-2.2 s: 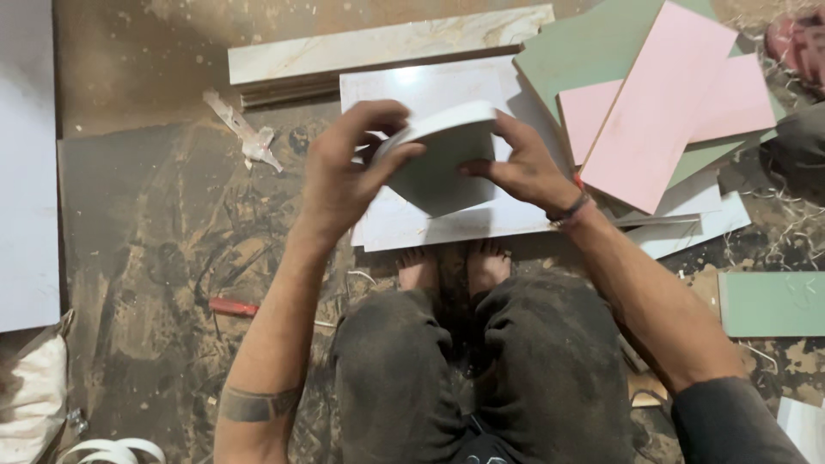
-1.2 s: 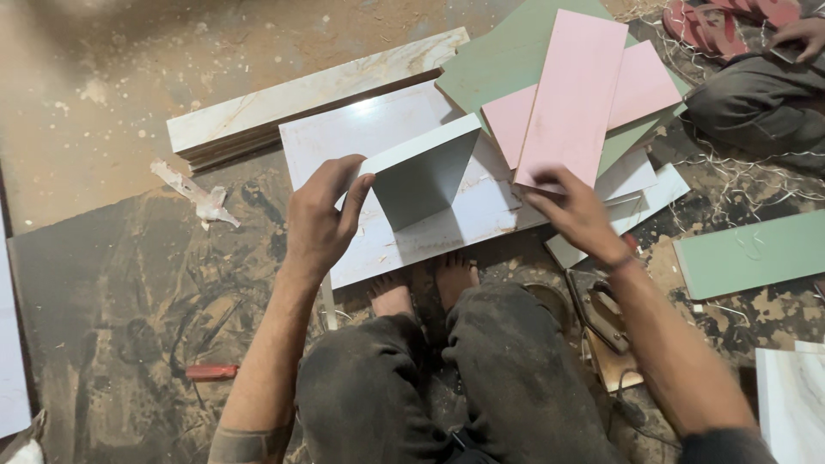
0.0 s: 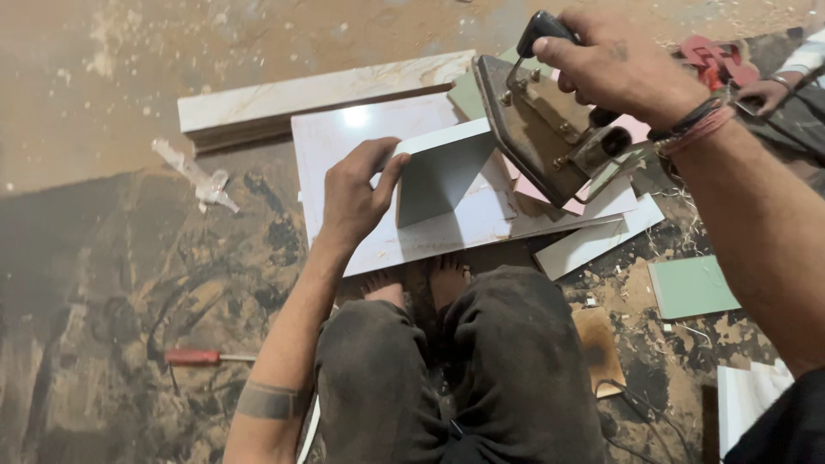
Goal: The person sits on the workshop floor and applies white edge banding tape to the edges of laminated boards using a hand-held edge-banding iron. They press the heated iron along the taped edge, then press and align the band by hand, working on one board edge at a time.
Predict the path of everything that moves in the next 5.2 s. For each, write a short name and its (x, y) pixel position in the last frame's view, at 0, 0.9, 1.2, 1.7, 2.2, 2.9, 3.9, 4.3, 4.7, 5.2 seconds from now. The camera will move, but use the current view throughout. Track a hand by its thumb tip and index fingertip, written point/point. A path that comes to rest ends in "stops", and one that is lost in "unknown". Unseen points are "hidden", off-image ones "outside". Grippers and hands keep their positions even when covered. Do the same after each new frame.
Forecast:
green laminated board: (441, 173) (409, 196) (410, 195) (416, 194) (434, 175) (433, 177) (432, 180) (434, 173) (427, 171) (446, 178)
metal iron with black handle: (548, 119) (436, 138) (438, 137) (445, 133) (509, 113) (498, 115) (496, 121) (596, 238) (587, 330) (591, 329)
white edge banding strip: (410, 146) (399, 157) (403, 156) (399, 158) (411, 145) (410, 149) (412, 147) (390, 157) (371, 231) (408, 155)
left hand: (407, 156)/(398, 145) (397, 155)/(396, 172) (403, 157)/(402, 166) (404, 170)/(402, 151) (405, 166)/(401, 148) (406, 167)/(400, 150) (404, 167)/(401, 148) (382, 173)/(378, 160) (376, 173)/(378, 171) (404, 172)/(400, 153)
right hand: (538, 48)/(543, 52) (422, 61)/(429, 37) (422, 60)/(430, 36) (422, 67)/(441, 52) (492, 41)/(506, 19) (473, 60)/(487, 30) (467, 78)/(484, 52) (584, 236)/(589, 218) (578, 322)/(584, 313) (466, 96)/(463, 92)

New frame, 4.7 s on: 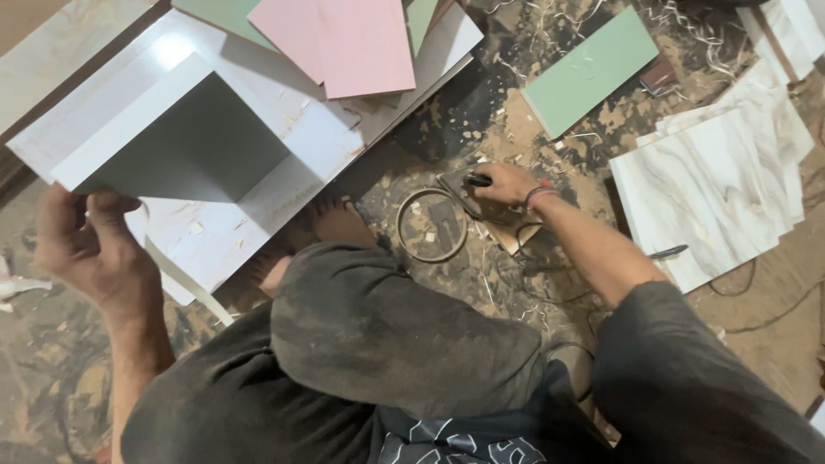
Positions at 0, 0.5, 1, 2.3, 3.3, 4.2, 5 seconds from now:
green laminated board: (181, 144) (201, 144) (212, 94) (181, 160) (224, 200) (247, 151) (249, 149)
metal iron with black handle: (477, 200) (474, 203) (474, 203) (474, 203) (474, 203) (474, 203) (455, 198)
white edge banding strip: (161, 258) (126, 143) (191, 86) (124, 182) (152, 273) (132, 249) (141, 247)
left hand: (104, 188)/(108, 183) (139, 168)/(113, 145) (163, 165)/(150, 152) (155, 213)/(135, 194) (154, 280)/(139, 273) (239, 164)/(236, 154) (240, 163)/(230, 151)
right hand: (467, 194)/(472, 180) (92, 31)/(111, 15) outside (172, 124)/(137, 79) (281, 119)/(271, 106) (291, 104)/(278, 81) (446, 173)/(464, 180)

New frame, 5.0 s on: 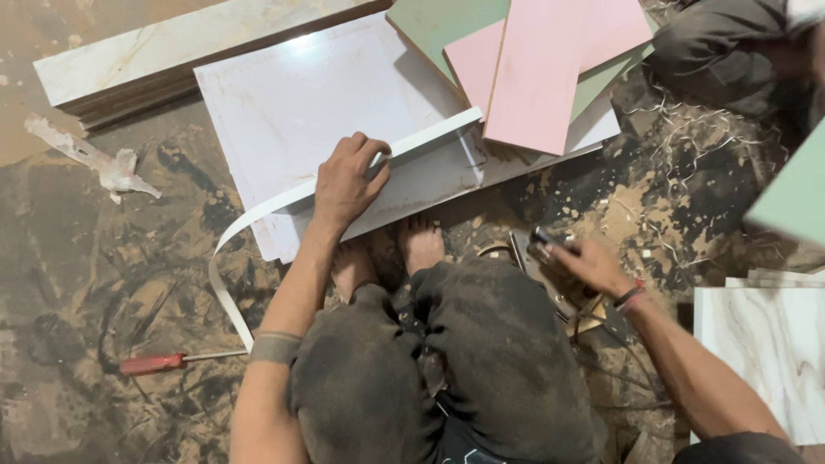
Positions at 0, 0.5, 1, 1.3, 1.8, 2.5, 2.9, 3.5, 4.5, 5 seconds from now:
green laminated board: (400, 157) (394, 157) (387, 166) (390, 160) (386, 166) (365, 172) (369, 167) (370, 169) (408, 141) (403, 146)
metal iron with black handle: (552, 271) (501, 113) (434, 127) (489, 110) (425, 133) (440, 127) (421, 132) (433, 129) (311, 178) (290, 188)
white edge banding strip: (277, 204) (264, 209) (256, 211) (256, 211) (254, 217) (310, 189) (311, 183) (302, 190) (272, 201) (260, 333)
left hand: (386, 166)/(384, 153) (386, 166)/(385, 155) (385, 164)/(382, 156) (383, 161)/(381, 155) (380, 163)/(377, 158) (301, 200)/(305, 192) (304, 195)/(306, 188) (299, 201)/(293, 199) (297, 195)/(283, 178) (283, 193)/(277, 195)
right hand: (547, 243)/(556, 256) (517, 67)/(522, 89) (441, 87)/(450, 87) (497, 68)/(502, 68) (430, 94)/(446, 88) (445, 86)/(460, 76) (417, 90)/(431, 82) (434, 91)/(448, 82) (305, 133)/(333, 132) (289, 141)/(315, 138)

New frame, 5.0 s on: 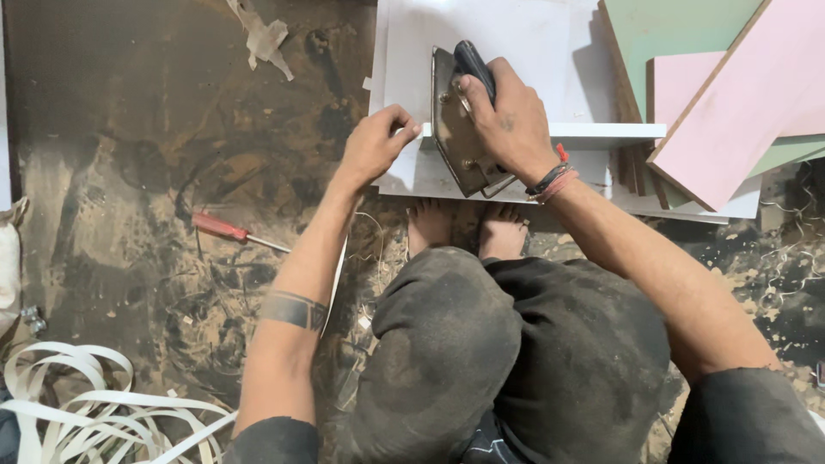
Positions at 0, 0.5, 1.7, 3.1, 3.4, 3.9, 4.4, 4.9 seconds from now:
green laminated board: (554, 134) (553, 136) (549, 138) (551, 136) (487, 139) (542, 140) (555, 136) (471, 140)
metal iron with black handle: (467, 124) (454, 128) (451, 131) (476, 132) (543, 133) (674, 132) (488, 127) (541, 127)
white edge banding strip: (346, 245) (418, 133) (417, 132) (262, 250) stops
left hand: (418, 127)/(409, 127) (418, 127)/(409, 127) (416, 123)/(407, 123) (399, 145)/(403, 119) (430, 138)/(427, 121) (431, 138)/(430, 123) (397, 121)/(401, 103) (430, 129)/(428, 121)
right hand: (467, 79)/(485, 88) (457, 81)/(477, 91) (454, 86)/(476, 95) (466, 90)/(486, 93) (540, 88)/(558, 94) (692, 83)/(697, 92) (474, 85)/(488, 89) (526, 86)/(543, 89)

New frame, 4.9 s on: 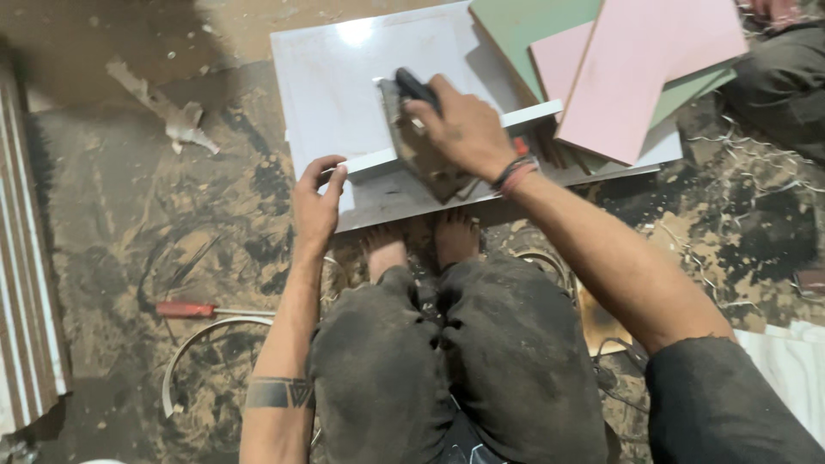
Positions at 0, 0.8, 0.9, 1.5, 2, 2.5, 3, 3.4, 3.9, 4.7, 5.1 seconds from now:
green laminated board: (387, 162) (476, 146) (478, 152) (536, 125) (476, 92) (468, 105) (434, 113) (439, 123) (481, 162) outside (809, 267)
metal iron with black handle: (423, 139) (603, 240) (598, 267) (612, 287) stops
left hand: (344, 164)/(342, 157) (336, 165)/(336, 159) (334, 168)/(335, 161) (351, 145)/(346, 133) (370, 130)/(374, 133) (461, 168)/(451, 111) (383, 181)/(365, 149) (381, 178)/(359, 155) (374, 207)/(367, 158) (386, 243)/(382, 213) (383, 258)/(380, 233)
right hand: (410, 103)/(432, 100) (608, 224)/(611, 214) (601, 255)/(607, 236) (562, 135)/(569, 121) (373, 136)/(371, 101) (495, 99)/(491, 80) (438, 137)/(433, 88) (430, 181)/(420, 125) (508, 167)/(497, 152) (792, 284)/outside (691, 271)/(749, 248)

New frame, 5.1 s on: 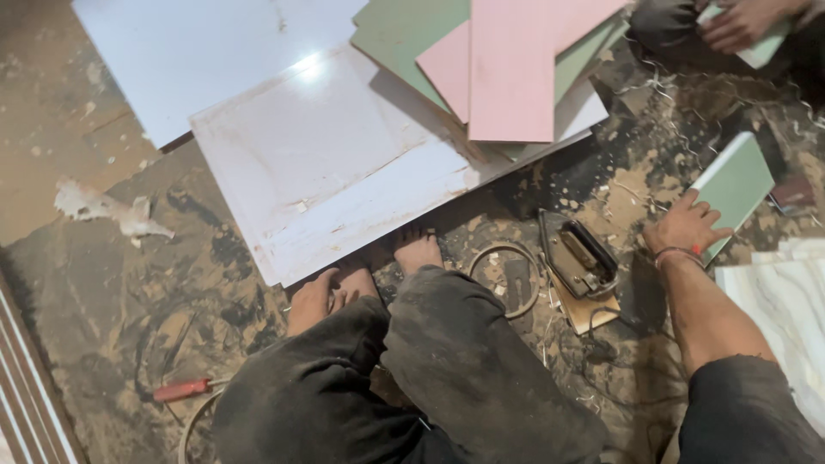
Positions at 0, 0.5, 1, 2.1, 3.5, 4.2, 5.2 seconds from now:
green laminated board: (730, 193) (712, 193) (673, 239) stops
white edge banding strip: (204, 406) (204, 406) (204, 406) (224, 393) (340, 274) (254, 160) (238, 162)
pink laminated board: (512, 62) (512, 62) (512, 62) hidden (361, 138) (316, 155) (308, 169)
left hand: (344, 292)/(336, 269) (348, 297)/(343, 281) (353, 301)/(350, 285) (186, 397)/(167, 423) (320, 273)/(320, 259) (244, 195)/(234, 177) (249, 182)/(238, 160)
right hand: (647, 219)/(696, 181) (622, 211)/(656, 193) (473, 277)/(472, 249) (454, 204)/(452, 203) (385, 137)/(381, 117) (342, 123)/(332, 82) (325, 132)/(303, 92)

